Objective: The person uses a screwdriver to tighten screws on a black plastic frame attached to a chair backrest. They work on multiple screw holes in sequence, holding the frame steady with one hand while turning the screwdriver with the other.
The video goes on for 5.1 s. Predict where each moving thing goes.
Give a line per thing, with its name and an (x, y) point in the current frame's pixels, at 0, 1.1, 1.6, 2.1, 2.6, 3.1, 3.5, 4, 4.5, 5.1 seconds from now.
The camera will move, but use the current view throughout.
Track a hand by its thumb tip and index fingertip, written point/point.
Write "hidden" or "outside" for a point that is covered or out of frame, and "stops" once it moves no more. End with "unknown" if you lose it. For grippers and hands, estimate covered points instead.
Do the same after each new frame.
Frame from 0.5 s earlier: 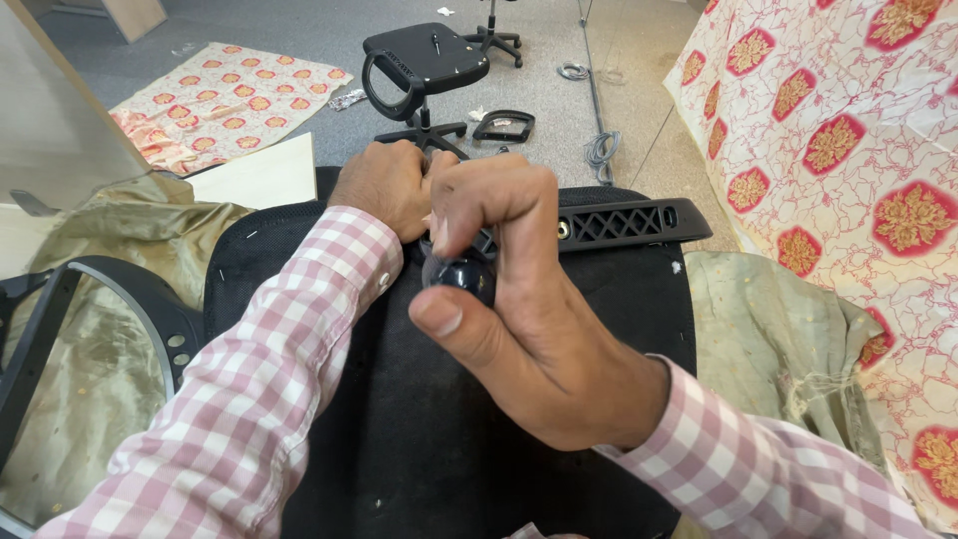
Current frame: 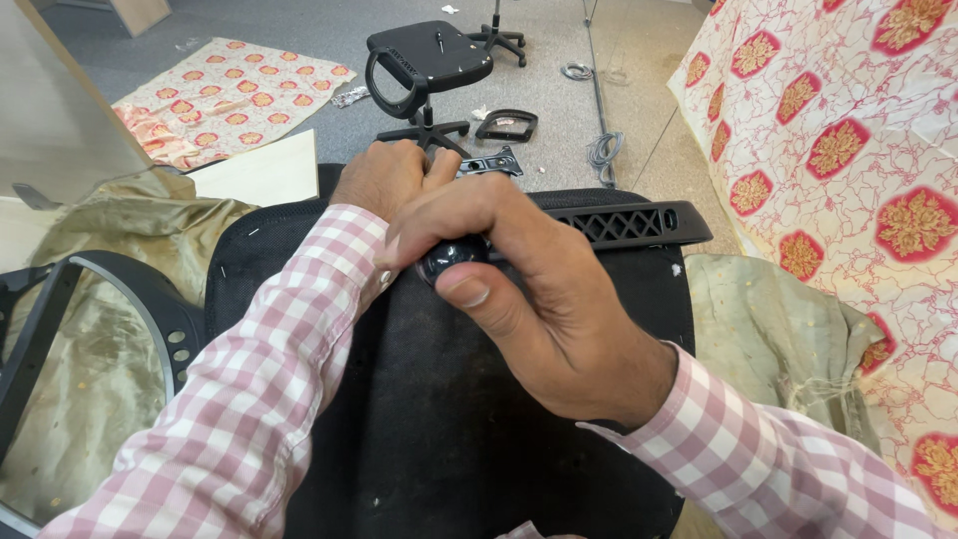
black-handled screwdriver: (452, 259) (438, 283) (425, 278) (438, 269) (439, 300) (459, 250) (456, 265) (480, 248) (506, 230) (484, 301)
right hand: (452, 276)/(432, 263) (365, 324)/(416, 233) (394, 298)/(403, 244) (407, 309)/(458, 238) (420, 328)/(435, 278) (409, 289)/(505, 242) (440, 295)/(471, 242) (439, 318)/(442, 323) (498, 259)/(521, 197) (486, 280)/(481, 329)

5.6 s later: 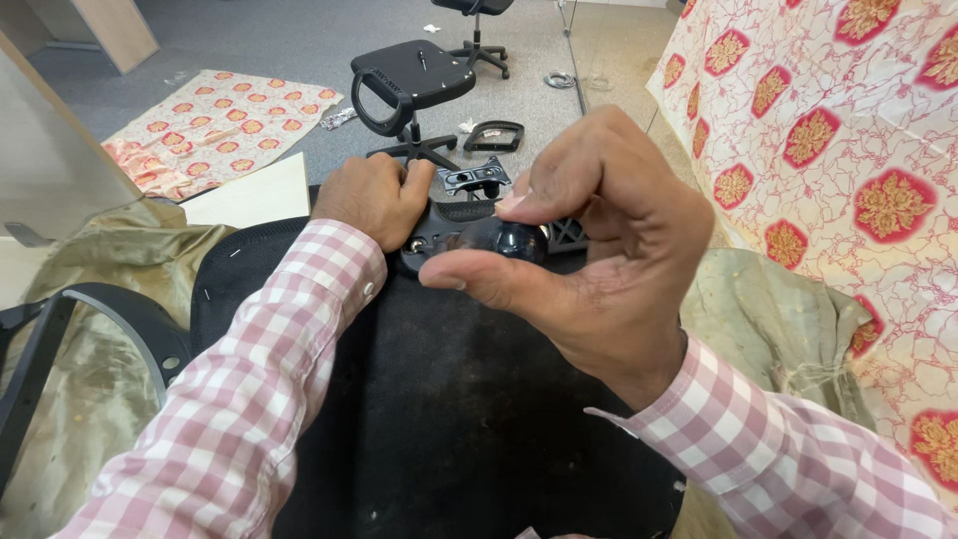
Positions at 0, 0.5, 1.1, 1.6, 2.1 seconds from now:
black-handled screwdriver: (506, 241) (469, 235) (387, 365) (421, 311) (436, 348)
right hand: (441, 267)/(519, 223) (482, 272)/(512, 222) (325, 466)/(361, 443) (354, 382)/(432, 310) (402, 373)/(396, 330)

